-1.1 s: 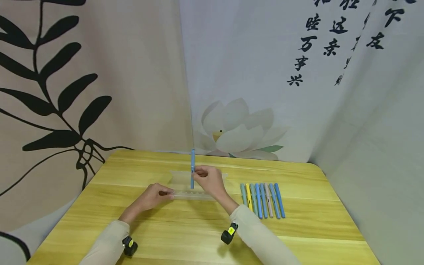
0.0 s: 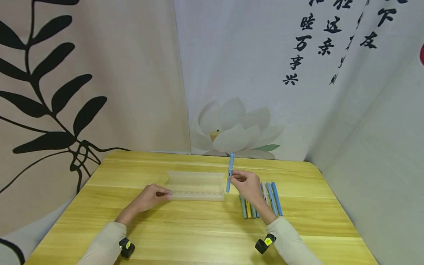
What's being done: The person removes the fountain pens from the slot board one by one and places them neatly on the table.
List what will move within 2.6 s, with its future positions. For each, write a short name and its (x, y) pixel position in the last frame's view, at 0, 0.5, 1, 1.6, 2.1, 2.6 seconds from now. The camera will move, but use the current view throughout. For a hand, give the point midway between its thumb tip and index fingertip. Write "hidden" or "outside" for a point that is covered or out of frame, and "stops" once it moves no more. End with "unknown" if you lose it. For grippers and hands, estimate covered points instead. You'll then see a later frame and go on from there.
light blue fountain pen: (230, 172) (251, 175) (271, 178) (284, 190) (286, 198) (284, 199)
right hand: (225, 175) (247, 177) (267, 179) (280, 191) (282, 198) (281, 200)

